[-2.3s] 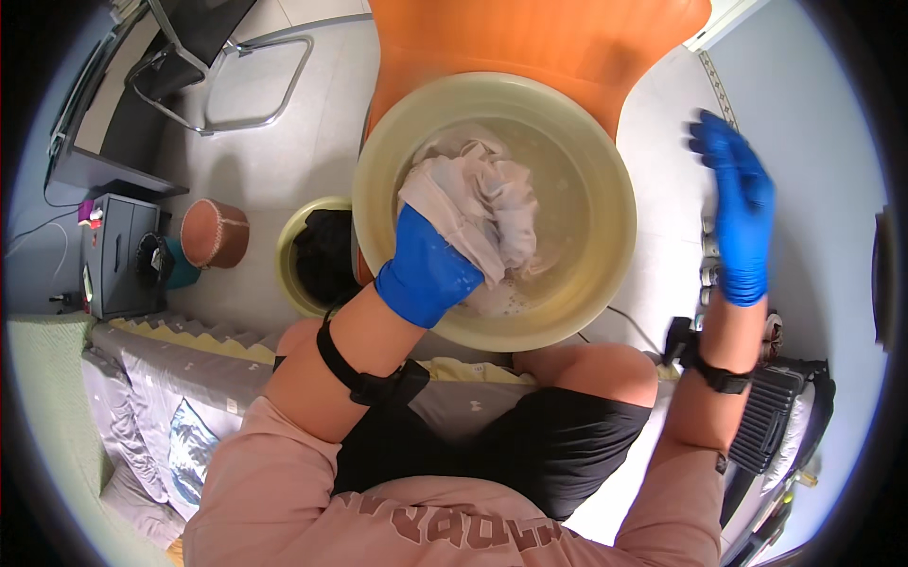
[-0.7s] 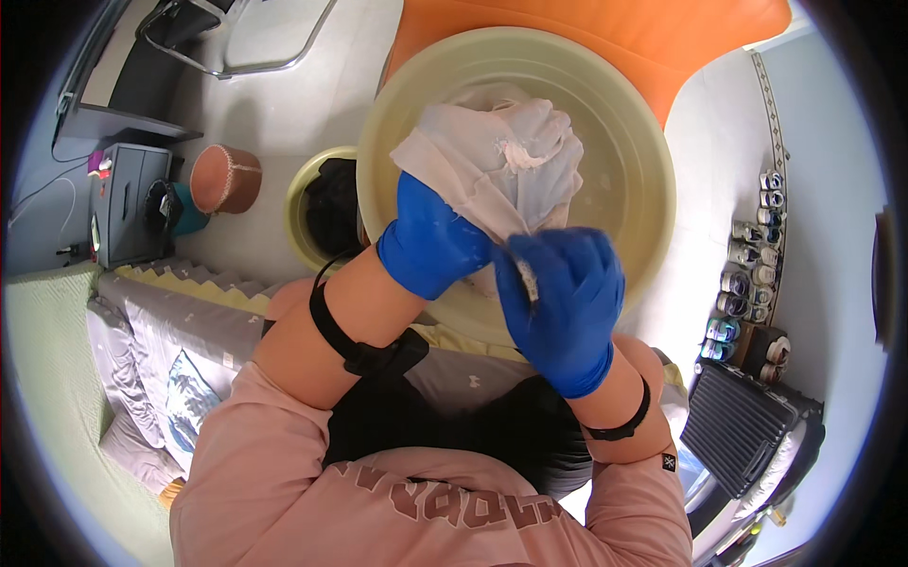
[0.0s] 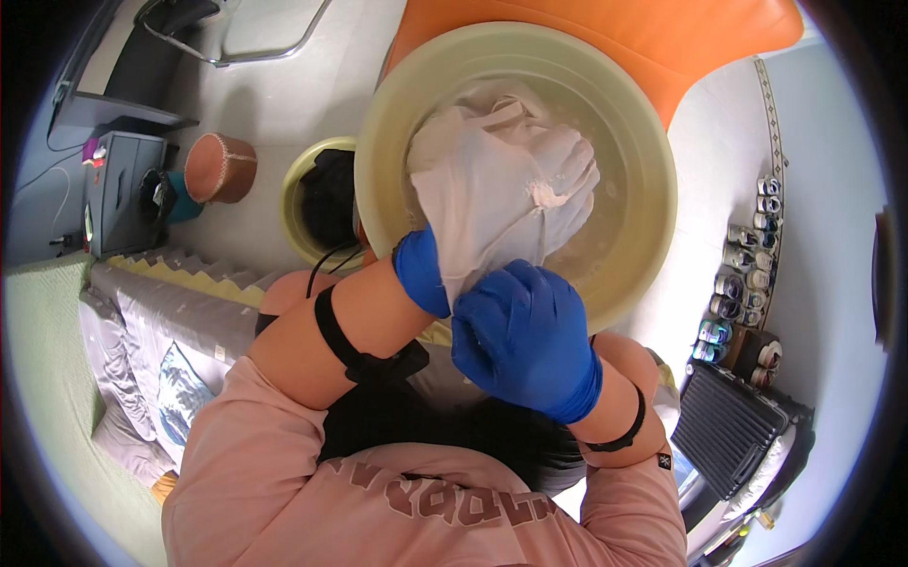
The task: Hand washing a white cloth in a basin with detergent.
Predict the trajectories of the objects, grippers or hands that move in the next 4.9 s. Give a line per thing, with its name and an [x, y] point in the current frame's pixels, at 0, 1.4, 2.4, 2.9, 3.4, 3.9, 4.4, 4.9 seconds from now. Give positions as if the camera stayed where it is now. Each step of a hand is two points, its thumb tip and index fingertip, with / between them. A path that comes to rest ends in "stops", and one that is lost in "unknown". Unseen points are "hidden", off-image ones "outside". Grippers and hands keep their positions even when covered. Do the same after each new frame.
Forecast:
wet white cloth: [497, 181] [485, 186] [489, 187] [498, 187] [488, 201] [506, 194] [504, 198] [496, 180]
left hand: [575, 196]/[575, 147] [523, 173]/[550, 168] [556, 223]/[567, 170] [559, 209]/[570, 158] [540, 207]/[557, 183] [529, 200]/[542, 164] [561, 193]/[574, 162] [555, 208]/[571, 166]
right hand: [477, 324]/[476, 311] [533, 208]/[532, 194] [519, 230]/[516, 209] [525, 225]/[526, 198] [546, 205]/[538, 184] [645, 166]/[639, 157] [564, 188]/[566, 168] [528, 210]/[535, 193]

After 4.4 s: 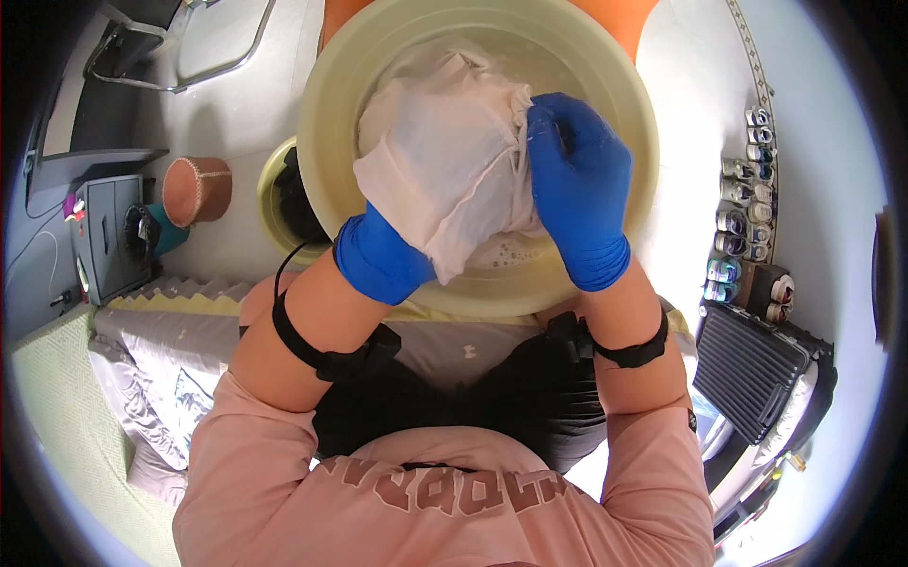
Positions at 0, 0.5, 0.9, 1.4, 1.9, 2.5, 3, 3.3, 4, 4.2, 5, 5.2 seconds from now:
wet white cloth: [448, 159] [433, 142] [441, 158] [469, 151] [457, 140] [459, 148] [453, 131] [461, 126] [474, 136] [447, 156] [440, 137] [455, 138]
left hand: [512, 142]/[520, 105] [505, 158]/[515, 108] [509, 161]/[518, 123] [487, 165]/[505, 121] [458, 163]/[474, 96] [399, 127]/[403, 89] [396, 116]/[404, 79] [466, 122]/[472, 83] [549, 173]/[549, 135] [548, 180]/[548, 131] [534, 192]/[532, 129] [539, 182]/[531, 129]
right hand: [512, 135]/[511, 112] [476, 166]/[481, 147] [501, 146]/[504, 130] [605, 94]/[599, 87] [592, 115]/[585, 96] [613, 108]/[598, 90] [603, 113]/[592, 97] [598, 111]/[586, 95] [462, 179]/[462, 172] [486, 145]/[487, 133] [459, 182]/[461, 167] [443, 207]/[445, 182]

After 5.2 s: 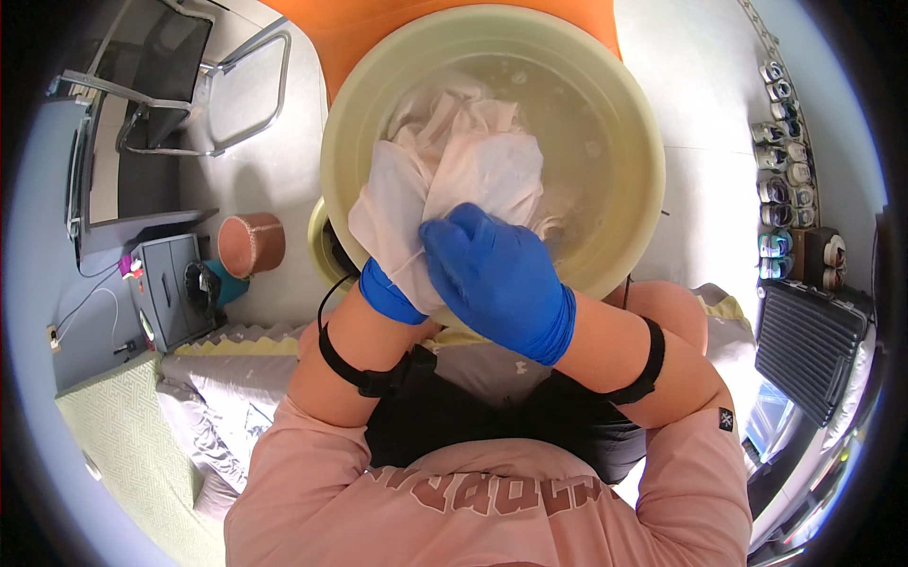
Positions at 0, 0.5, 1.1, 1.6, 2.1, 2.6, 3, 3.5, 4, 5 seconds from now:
wet white cloth: [443, 173] [428, 191] [443, 191] [432, 192] [435, 175] [430, 177] [441, 177] [455, 183] [440, 186] [427, 185]
left hand: [520, 197]/[509, 149] [472, 162]/[493, 131] [506, 188]/[503, 136] [490, 161]/[499, 130] [498, 197]/[496, 148] [493, 177]/[489, 155] [483, 159]/[467, 149] [468, 186]/[458, 155] [450, 186]/[442, 155] unknown
right hand: [449, 234]/[445, 213] [470, 196]/[467, 175] [533, 116]/[532, 107] [517, 130]/[519, 142] [453, 200]/[457, 193] [458, 197]/[464, 188] [454, 215]/[448, 202] [589, 89]/[578, 78] [544, 131]/[526, 116] [516, 183]/[508, 176]

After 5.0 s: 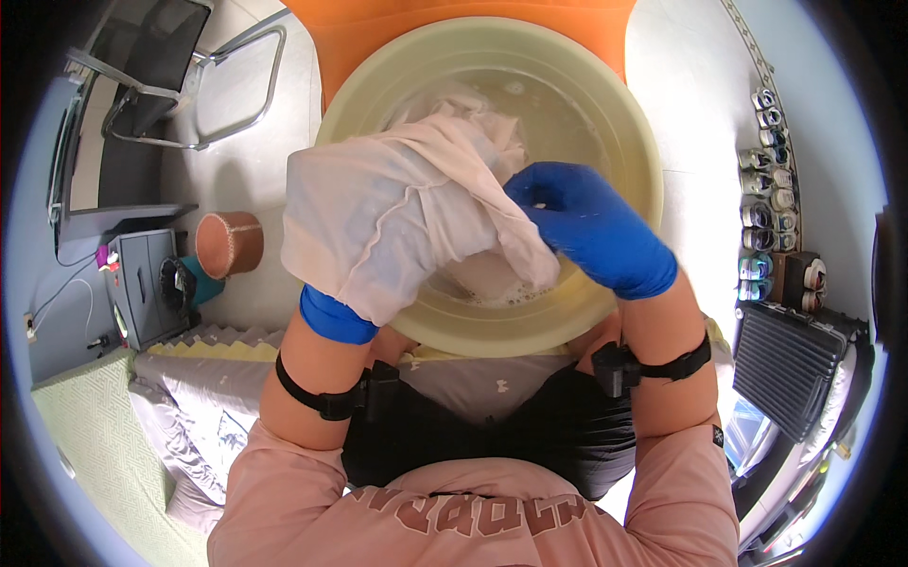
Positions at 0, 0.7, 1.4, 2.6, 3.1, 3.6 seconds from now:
wet white cloth: [426, 206] [443, 203] [396, 206] [439, 216] [440, 198] [451, 192]
right hand: [520, 210]/[510, 201] [597, 113]/[596, 121] [519, 168]/[518, 169] [483, 166]/[487, 205] [462, 207]/[475, 243] [457, 212]/[463, 248]

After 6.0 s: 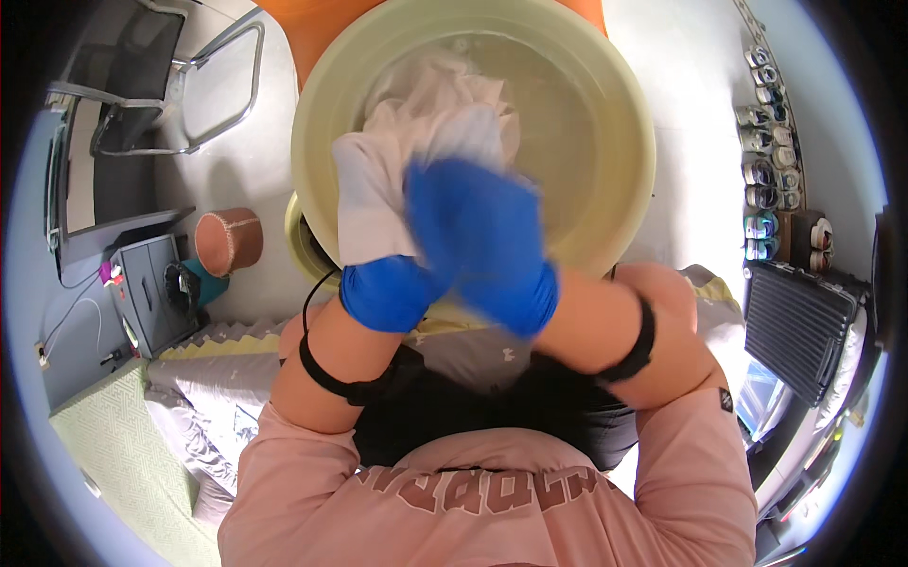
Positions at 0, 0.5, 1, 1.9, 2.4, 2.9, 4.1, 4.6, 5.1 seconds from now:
wet white cloth: [414, 142] [453, 152] [436, 144] [428, 157] [447, 140] [427, 167] [404, 148] [446, 170] [427, 159]
left hand: [392, 144]/[447, 112] [442, 179]/[419, 114] [389, 125]/[441, 93] [403, 156]/[429, 112] [401, 168]/[420, 123] [464, 180]/[449, 120] [455, 140]/[470, 94] [507, 189]/[513, 142] [413, 149]/[464, 128]
right hand: [419, 184]/[434, 193] [586, 62]/[569, 61] [411, 170]/[420, 198] [413, 193]/[419, 221] [416, 182]/[426, 198] [488, 112]/[474, 116] [447, 147]/[452, 180] [477, 108]/[482, 143] [449, 141]/[452, 177]

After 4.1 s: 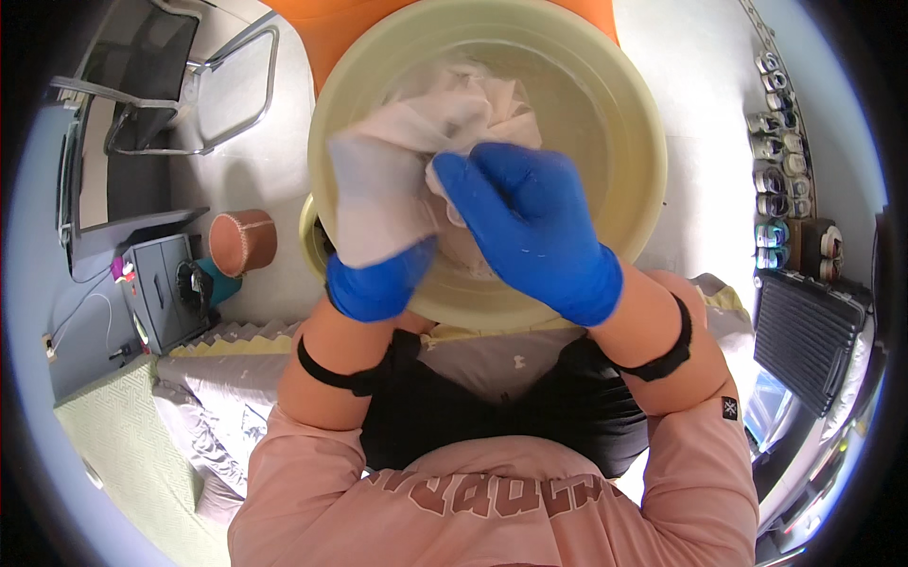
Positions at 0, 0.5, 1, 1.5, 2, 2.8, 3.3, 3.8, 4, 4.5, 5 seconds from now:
wet white cloth: [418, 156] [460, 178] [441, 167] [447, 160] [449, 171] [432, 164] [449, 154] [450, 168] [442, 164] [452, 162] [424, 181]
left hand: [468, 149]/[483, 103] [519, 197]/[525, 151] [427, 157]/[477, 137] [449, 188]/[469, 129] [502, 202]/[489, 150] [438, 144]/[456, 118] [457, 174]/[471, 142] [474, 185]/[493, 138] [463, 190]/[465, 133] [489, 178]/[496, 135] [449, 158]/[445, 110]
right hand: [461, 155]/[465, 188] [490, 117]/[494, 152] [462, 149]/[465, 184] [439, 190]/[450, 222] [484, 141]/[479, 170] [495, 135]/[498, 124] [440, 195]/[456, 214] [476, 160]/[478, 187] [453, 163]/[470, 186] [429, 215]/[452, 216] [451, 170]/[468, 162]

